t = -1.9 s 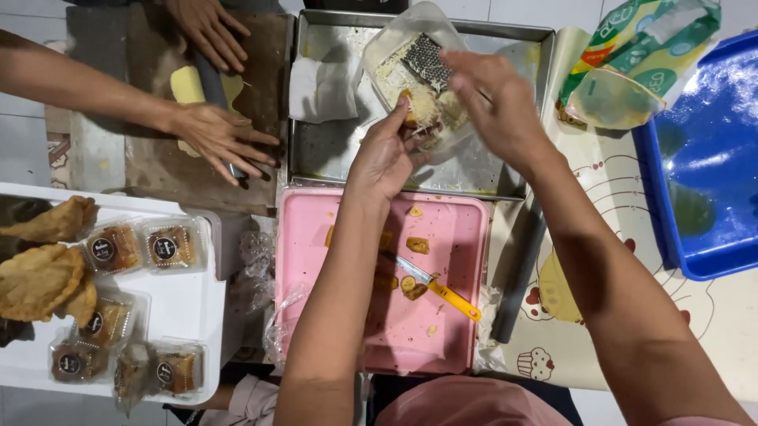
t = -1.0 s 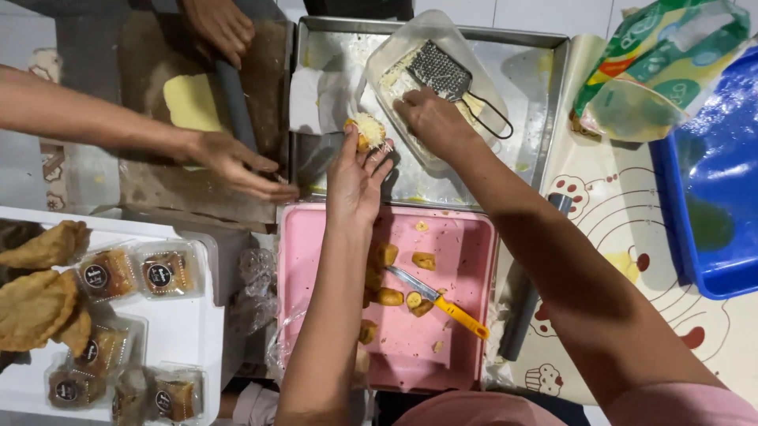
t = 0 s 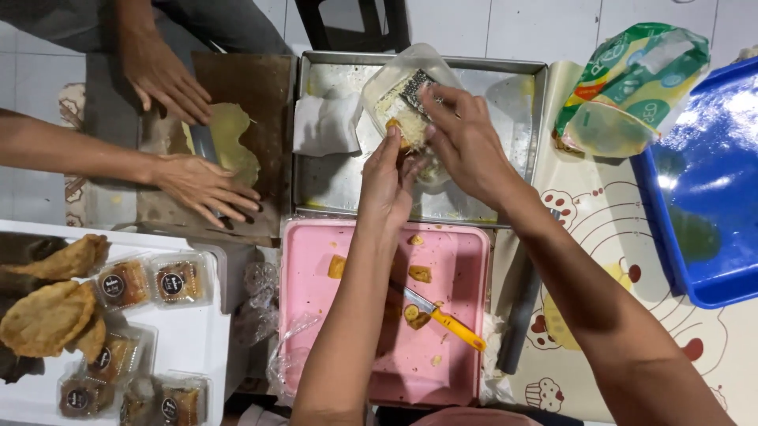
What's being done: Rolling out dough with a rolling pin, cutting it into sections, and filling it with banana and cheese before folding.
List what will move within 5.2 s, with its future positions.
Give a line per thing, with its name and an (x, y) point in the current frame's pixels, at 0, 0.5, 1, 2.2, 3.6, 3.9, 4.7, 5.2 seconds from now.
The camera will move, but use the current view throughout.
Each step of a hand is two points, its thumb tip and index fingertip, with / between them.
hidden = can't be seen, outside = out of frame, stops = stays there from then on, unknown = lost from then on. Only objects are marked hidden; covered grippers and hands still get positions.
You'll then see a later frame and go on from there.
banana piece topped with grated cheese: (404, 131) (414, 129) (405, 144) (566, 317) (568, 304) (563, 306) (557, 297) (567, 302)
left hand: (394, 128)/(403, 131) (400, 124)/(416, 133) (402, 137)/(413, 142) (598, 316)/(586, 322) (602, 315)/(579, 305) (595, 314)/(576, 305) (587, 309)/(570, 303) (590, 311)/(574, 306)
right hand: (429, 128)/(419, 94) (447, 126)/(452, 123) (421, 163)/(421, 125) (632, 344)/(618, 329) (613, 324)/(611, 317) (603, 321)/(608, 317) (589, 325)/(594, 295) (611, 318)/(607, 315)

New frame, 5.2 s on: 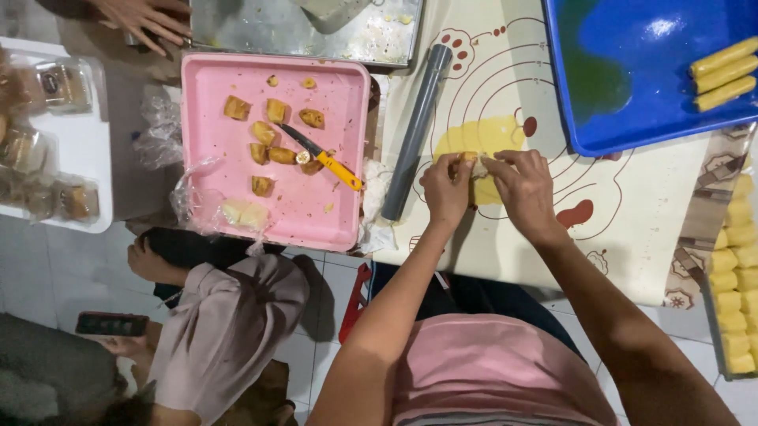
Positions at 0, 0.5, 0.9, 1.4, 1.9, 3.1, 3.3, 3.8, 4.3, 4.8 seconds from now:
knife with yellow handle: (321, 156) (321, 156) (321, 156) (321, 156) (321, 156) (321, 156) (321, 156) (294, 143) (450, 169) (408, 159)
crumpled stained white tissue: (375, 181) (375, 181) (375, 181) (374, 193) (384, 186) (405, 142) (409, 130) (409, 130) (409, 130) (380, 140)
left hand: (471, 163)/(463, 160) (430, 196)/(430, 184) (339, 236)/(338, 221) (336, 220)/(336, 199) (379, 196)/(383, 179) (400, 142)/(409, 122) (384, 146)/(385, 100) (280, 211)/(277, 185) (401, 136)/(407, 121) (373, 157)/(371, 138)
right hand: (490, 169)/(485, 164) (486, 158)/(480, 132) (362, 207)/(354, 191) (374, 218)/(370, 206) (379, 201)/(383, 195) (455, 191)/(450, 180) (397, 164)/(392, 141) (304, 159)/(292, 138) (442, 192)/(444, 174) (409, 188)/(407, 157)

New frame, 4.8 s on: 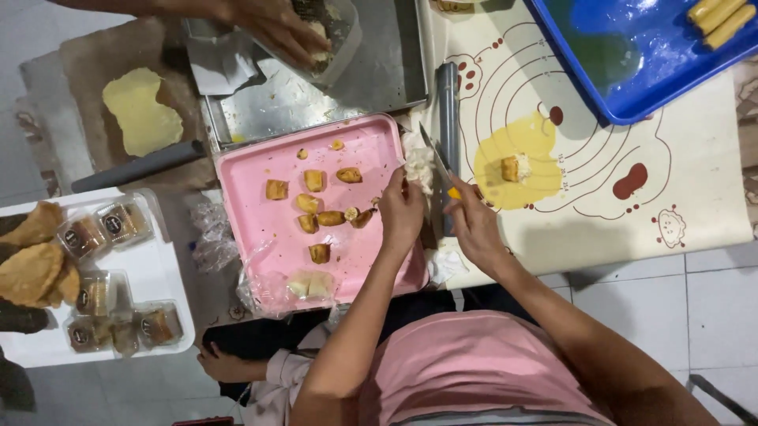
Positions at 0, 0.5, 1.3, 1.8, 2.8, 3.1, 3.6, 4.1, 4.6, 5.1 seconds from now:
knife with yellow handle: (448, 181) (421, 183) (435, 196) (493, 229) (569, 209) (562, 207) (565, 202) (567, 167) (561, 164) (564, 153)
crumpled stained white tissue: (417, 172) (431, 171) (422, 178) (430, 147) (443, 148) stops
left hand: (417, 186)/(410, 170) (401, 168)/(416, 187) (389, 164)/(413, 181) (433, 160)/(420, 141) (504, 176)/(516, 157) (502, 189)/(511, 171) (501, 166)/(512, 149) (536, 135)/(550, 116) (542, 139)/(559, 118) (541, 140)/(553, 113)
right hand: (460, 205)/(449, 177) (449, 212)/(431, 190) (454, 208)/(459, 172) (518, 242)/(508, 218) (585, 228)/(589, 207) (579, 227)/(582, 206) (581, 224)/(584, 202) (583, 188)/(586, 168) (580, 190)/(578, 168) (587, 167)/(578, 150)

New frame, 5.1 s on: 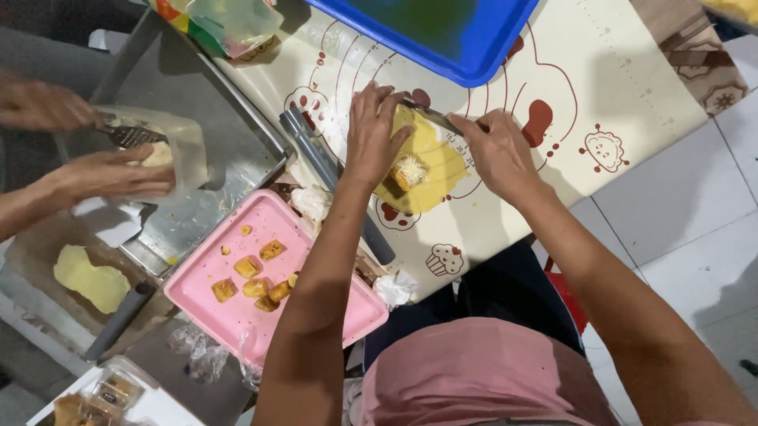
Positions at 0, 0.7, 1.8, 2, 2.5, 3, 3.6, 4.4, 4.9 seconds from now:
thin yellow dough sheet: (426, 163) (426, 169) (430, 174) (430, 175) (428, 178) (427, 178) (420, 180) (413, 183) (396, 163)
knife with yellow handle: (444, 123) (473, 134) (475, 165) (482, 158) (466, 163) (493, 141) (512, 159) stops
left hand: (409, 129)/(402, 97) (412, 138)/(417, 118) (425, 135)/(430, 122) (422, 138)/(431, 120) (420, 142)/(420, 134) (415, 144)/(414, 145) (413, 149)/(417, 145) (400, 157)/(405, 152) (384, 173)/(380, 163)
right hand: (470, 130)/(452, 116) (499, 153)/(485, 137) (499, 192)/(486, 165) (504, 180)/(490, 156) (489, 186)/(476, 166) (467, 171)/(477, 137) (442, 165)/(443, 156) (437, 178)/(430, 164) (416, 178)/(409, 175)

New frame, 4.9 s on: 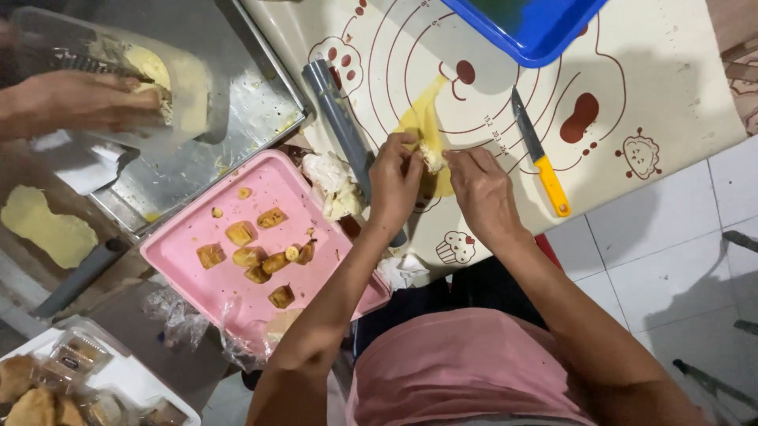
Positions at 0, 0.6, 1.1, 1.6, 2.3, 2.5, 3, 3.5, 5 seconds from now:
banana piece topped with grated cheese: (430, 159) (422, 156) (422, 152) (428, 139) (437, 129) (441, 124) (449, 120) (448, 119) (451, 114)
thin yellow dough sheet: (425, 142) (416, 133) (415, 132) (409, 124) (407, 124) (410, 123) (411, 121) stops
knife with yellow handle: (540, 156) (540, 156) (540, 156) (540, 156) (540, 156) (540, 156) (540, 156) (540, 156) (577, 120)
left hand: (414, 152)/(412, 140) (418, 153)/(408, 149) (410, 151)/(409, 155) (434, 143)/(414, 150) (448, 131)/(414, 143) (447, 129)/(414, 139) (454, 128)/(418, 139) (444, 126)/(419, 138) (429, 131)/(416, 138)
right hand: (454, 162)/(446, 157) (436, 173)/(431, 161) (433, 195)/(419, 170) (434, 112)/(415, 118) (426, 98)/(417, 109) (430, 98)/(421, 104) (435, 90)/(429, 91) (443, 94)/(434, 89) (563, 137)/(574, 101)

